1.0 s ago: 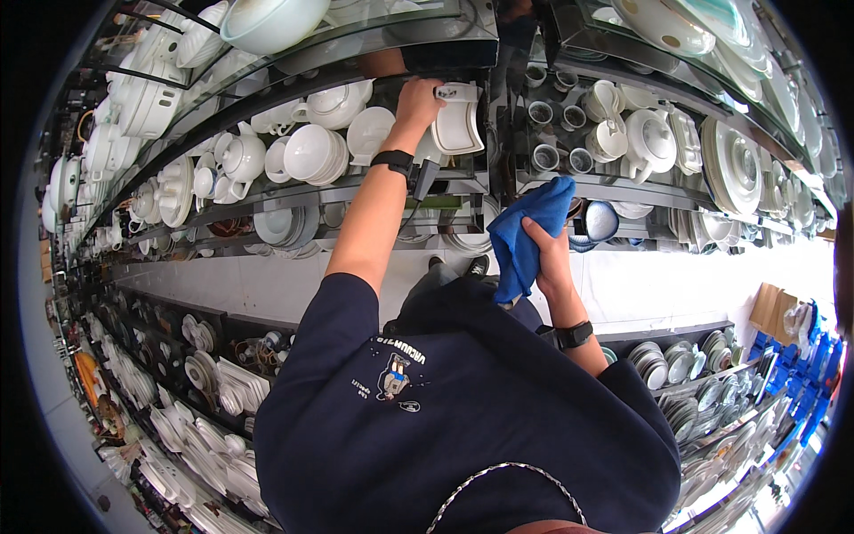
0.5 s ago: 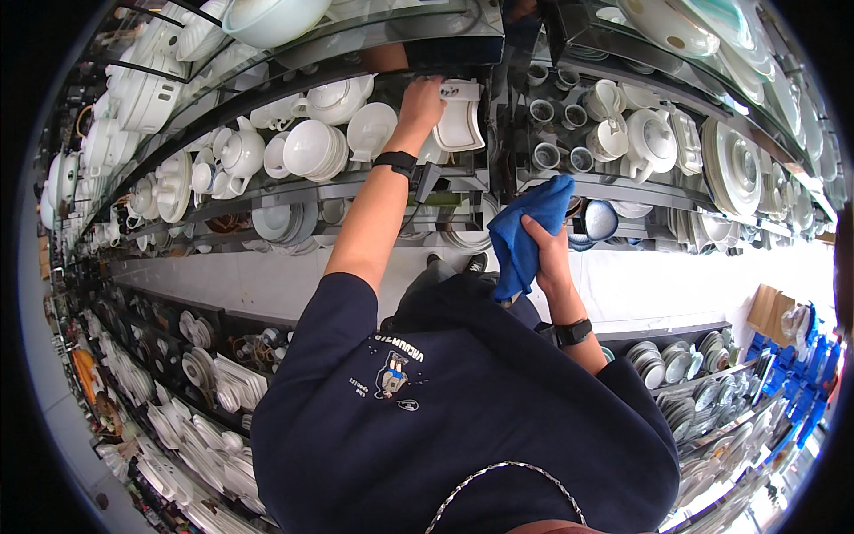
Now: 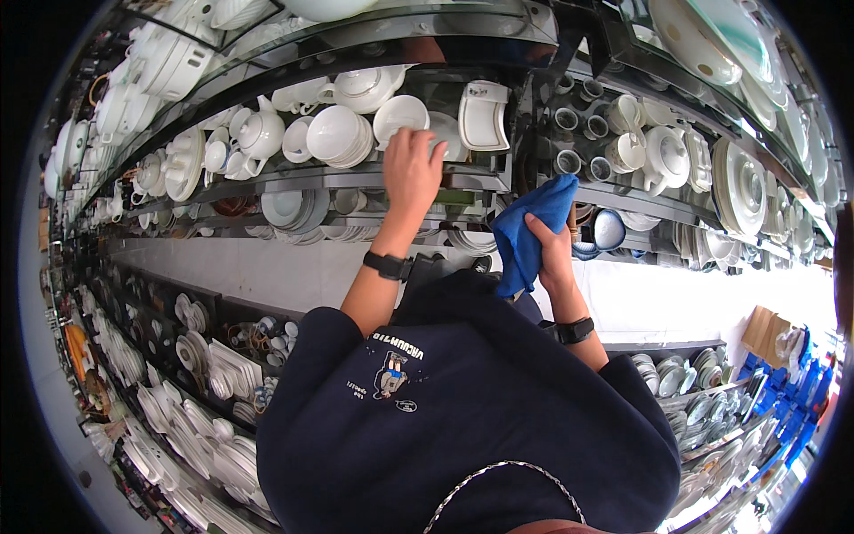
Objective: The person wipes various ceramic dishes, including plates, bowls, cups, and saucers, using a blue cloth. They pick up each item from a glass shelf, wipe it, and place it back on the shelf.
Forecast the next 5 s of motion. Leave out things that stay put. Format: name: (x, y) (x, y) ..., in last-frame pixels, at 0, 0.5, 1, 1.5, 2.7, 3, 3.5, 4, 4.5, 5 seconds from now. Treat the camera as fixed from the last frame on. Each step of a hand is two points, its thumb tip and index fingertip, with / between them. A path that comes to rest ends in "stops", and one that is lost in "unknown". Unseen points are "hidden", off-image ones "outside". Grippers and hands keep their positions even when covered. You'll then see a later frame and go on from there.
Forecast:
blue cloth: (530, 228) (508, 231) (514, 245) (482, 211) (517, 240) (551, 224) (546, 233) (533, 228) (517, 221) (445, 250)
small white ceramic cup: hidden (393, 139) (391, 132) hidden (471, 243) (495, 165) (482, 119) stops
left hand: (445, 148)/(429, 131) (404, 148)/(373, 141) (396, 145)/(379, 140) (459, 230)/(443, 210) (476, 251)/(481, 222) (484, 184)/(480, 160) (483, 135)/(468, 123) (492, 135)/(469, 122) (511, 215)/(503, 176) (437, 242)/(442, 212)
right hand: (528, 216)/(529, 210) (508, 221)/(509, 210) (520, 232)/(518, 221) (474, 206)/(483, 184) (513, 232)/(522, 219) (554, 213)/(563, 204) (552, 219)/(554, 211) (536, 214)/(540, 206) (527, 211)/(522, 203) (497, 256)/(486, 261)

